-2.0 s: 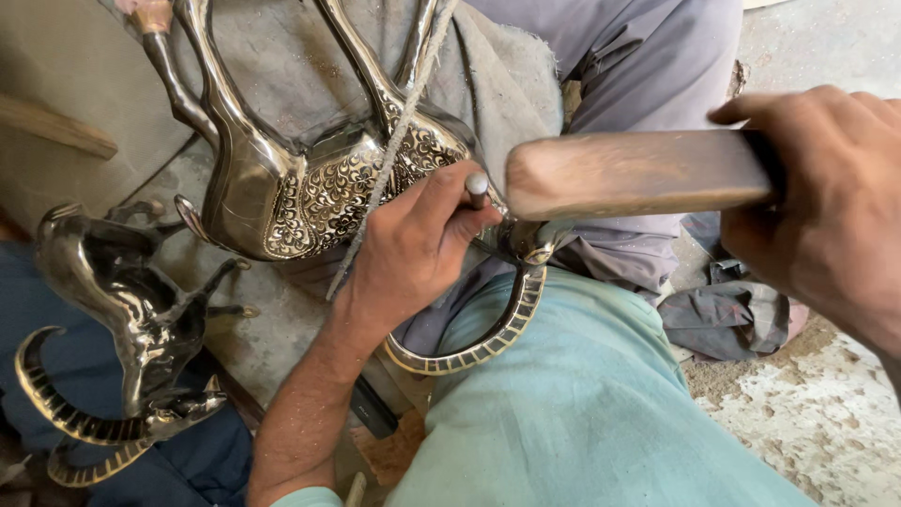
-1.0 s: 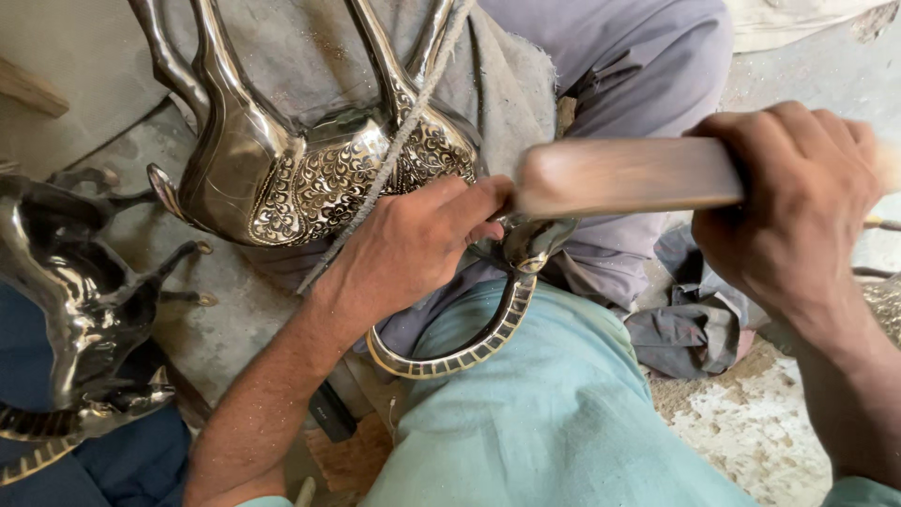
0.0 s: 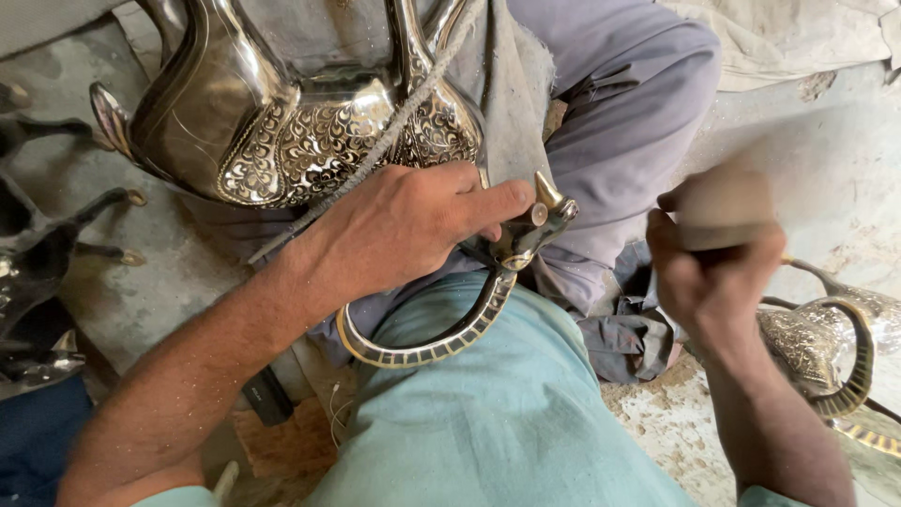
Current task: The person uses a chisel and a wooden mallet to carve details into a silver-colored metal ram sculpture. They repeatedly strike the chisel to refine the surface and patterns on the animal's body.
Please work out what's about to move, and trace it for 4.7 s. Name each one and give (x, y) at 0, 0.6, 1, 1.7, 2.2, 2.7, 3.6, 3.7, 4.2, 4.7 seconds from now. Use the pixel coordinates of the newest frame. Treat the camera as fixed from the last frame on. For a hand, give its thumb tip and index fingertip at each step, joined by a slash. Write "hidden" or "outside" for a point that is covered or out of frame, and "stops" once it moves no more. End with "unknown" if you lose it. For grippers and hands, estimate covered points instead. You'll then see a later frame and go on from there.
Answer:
wooden mallet: (732, 197) (744, 189) (698, 211) (726, 225) (686, 213) (705, 217) (674, 254) (700, 264) (655, 273) (629, 259)
small metal chisel: (524, 215) (534, 210) (535, 211) (540, 214) (507, 204) (519, 201) (507, 210) (513, 210) (532, 210) (531, 212)
left hand: (481, 216)/(533, 191) (486, 222)/(531, 194) (485, 225)/(526, 197) (493, 223)/(540, 200) (488, 212)/(514, 180) (502, 221)/(525, 178) (503, 218)/(527, 190) (492, 215)/(535, 183) (497, 209)/(555, 182) (523, 196)/(566, 191)
right hand: (662, 213)/(690, 185) (656, 229)/(674, 204) (663, 241)/(677, 215) (640, 254)/(658, 232) (668, 233)/(690, 213) (684, 233)/(703, 200) (693, 282)/(711, 241) (694, 279)/(716, 244) (664, 306)/(695, 255) (617, 292)/(670, 252)

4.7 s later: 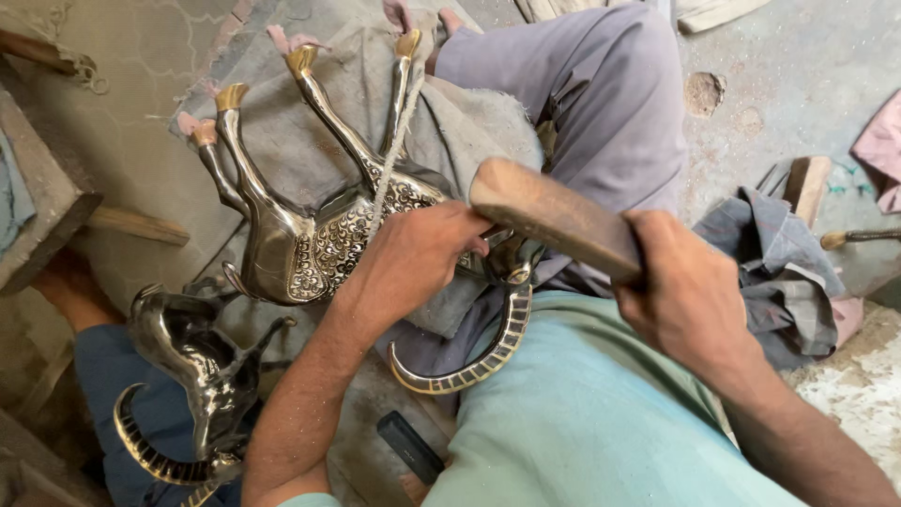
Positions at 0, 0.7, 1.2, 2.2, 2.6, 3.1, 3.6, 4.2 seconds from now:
wooden mallet: (598, 239) (665, 162) (607, 140) (433, 201) (398, 263) (402, 310) (406, 278) (351, 306)
small metal chisel: (479, 237) (293, 296) (377, 322) (397, 283) (396, 284) (396, 285) hidden hidden
left hand: (468, 227)/(497, 210) (310, 288)/(295, 288) (398, 315)/(370, 313) (410, 266)/(378, 272) (410, 266)/(380, 270) (410, 267)/(382, 269) (413, 266)/(390, 268) (411, 265)/(390, 267)
right hand: (605, 272)/(628, 220) (607, 215)/(640, 189) (584, 182)/(604, 156) (470, 159)/(387, 149) (407, 221)/(340, 231) (384, 267)/(341, 255) (399, 231)/(362, 232) (351, 279)/(316, 261)

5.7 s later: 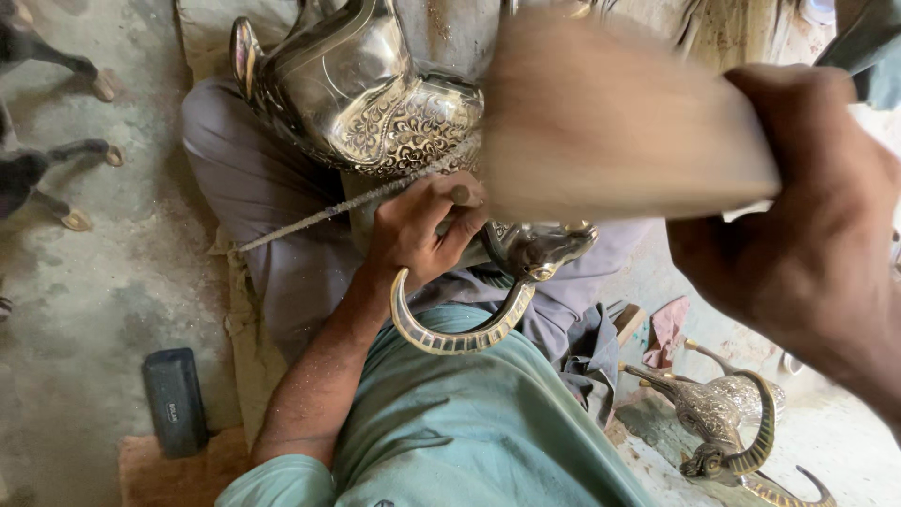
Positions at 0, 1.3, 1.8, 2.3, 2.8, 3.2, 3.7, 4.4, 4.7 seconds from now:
wooden mallet: (676, 141) (642, 185) (636, 217) (617, 198) (595, 195) (688, 197) (659, 271) (661, 270) (736, 289)
small metal chisel: (456, 197) hidden hidden hidden hidden (364, 269) (537, 158) (586, 214) (592, 211)
left hand: (484, 211)/(470, 195) (474, 221)/(461, 215) (475, 222)/(464, 210) (473, 225)/(463, 210) (475, 225)/(464, 210) (394, 273)/(381, 258) (549, 201)/(549, 157) (554, 220)/(596, 199) (565, 223)/(601, 201)
right hand: (689, 184)/(678, 134) (706, 187)/(700, 154) (692, 225)/(683, 170) (654, 208)/(663, 133) (650, 228)/(620, 143) (659, 243)/(695, 228) (612, 298)/(628, 301) (653, 279)/(681, 274) (655, 293)/(688, 279)

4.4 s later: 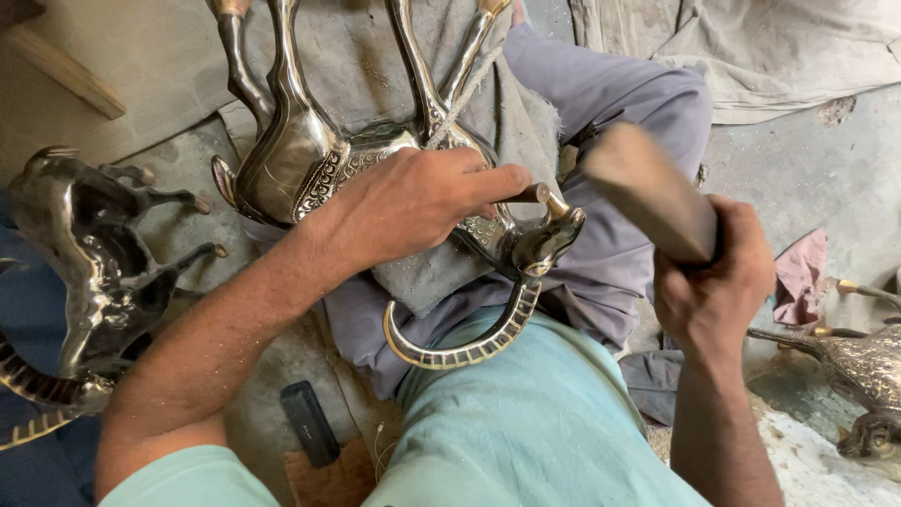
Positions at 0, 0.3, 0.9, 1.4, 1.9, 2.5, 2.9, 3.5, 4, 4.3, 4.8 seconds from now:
wooden mallet: (669, 211) (757, 209) (691, 216) (646, 235) (637, 246) (669, 230) (725, 177) (660, 120) (469, 193) (491, 214) (587, 180)
small metal chisel: (521, 194) (520, 191) (528, 194) (529, 202) (530, 208) (414, 183) (386, 254) (417, 230) hidden hidden hidden
left hand: (493, 211)/(524, 176) (499, 211)/(522, 179) (497, 211)/(531, 178) (488, 205)/(531, 182) (493, 215)/(530, 190) (439, 196)/(432, 169) (424, 236)/(387, 231) (440, 215)/(414, 217) (456, 222)/(449, 214) (457, 216)/(447, 206) (466, 214)/(452, 204)
right hand: (664, 224)/(694, 209) (659, 242)/(690, 216) (650, 232)/(695, 216) (660, 263)/(675, 237) (655, 276)/(670, 239) (671, 261)/(692, 231) (685, 232)/(723, 193) (685, 134)/(689, 75) (536, 182)/(480, 121) (524, 169)/(484, 129) (567, 159)/(540, 155)

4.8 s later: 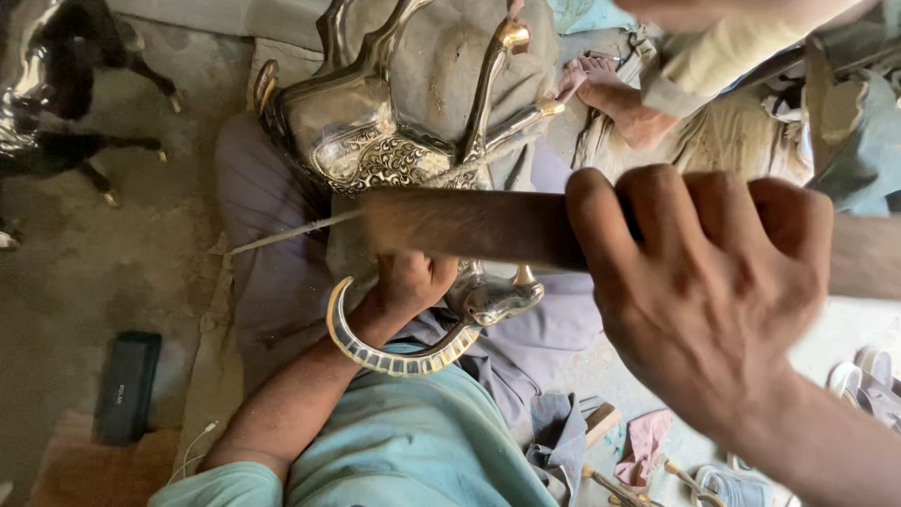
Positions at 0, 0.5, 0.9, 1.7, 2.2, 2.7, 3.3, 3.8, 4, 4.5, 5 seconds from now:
wooden mallet: (633, 237) (635, 226) (610, 218) (553, 213) (410, 249) (481, 212) (520, 206) (671, 223) (662, 304) (679, 273) (646, 247)
small metal chisel: hidden hidden hidden hidden hidden hidden hidden (418, 268) (432, 252) (475, 204) (478, 204)
left hand: (452, 232)/(447, 216) (454, 228)/(443, 204) (450, 223)/(442, 214) (436, 229)/(437, 220) (449, 235)/(443, 223) (450, 237)/(443, 218) (444, 227)/(443, 215) (440, 277)/(428, 266) (393, 342)/(391, 322) (481, 231)/(484, 184) (481, 227)/(487, 186)
right hand: (619, 216)/(620, 195) (578, 196)/(608, 183) (606, 193)/(600, 190) (549, 168)/(547, 153) (467, 194)/(484, 165) (476, 190)/(453, 166) (500, 190)/(530, 184) (633, 261)/(668, 260) (622, 325)/(635, 328) (633, 313)/(673, 281) (659, 271)/(687, 233)

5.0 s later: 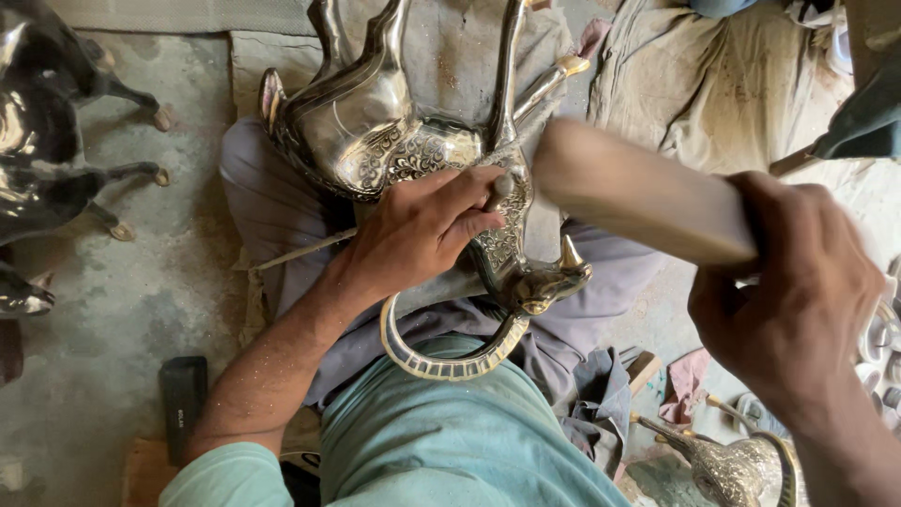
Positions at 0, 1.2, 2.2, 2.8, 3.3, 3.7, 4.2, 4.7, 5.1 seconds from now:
wooden mallet: (690, 214) (616, 204) (537, 253) (531, 272) (553, 265) (743, 281) (762, 232) (698, 263) (694, 278)
small metal chisel: (497, 194) hidden hidden hidden hidden (433, 259) (506, 249) (504, 259) (512, 265)
left hand: (503, 219)/(504, 173) (460, 250)/(432, 242) (465, 264)/(456, 246) (460, 262)/(450, 251) (469, 276)/(463, 259) (457, 267)/(438, 248) (502, 270)/(517, 237) (502, 267)/(518, 246) (512, 271)/(530, 247)
right hand: (707, 238)/(737, 193) (680, 197)/(635, 144) (585, 252)/(574, 201) (564, 251)/(538, 215) (586, 244)/(561, 211) (783, 301)/(790, 231) (738, 250)/(779, 222) (704, 248)/(712, 235) (683, 262)/(694, 253)

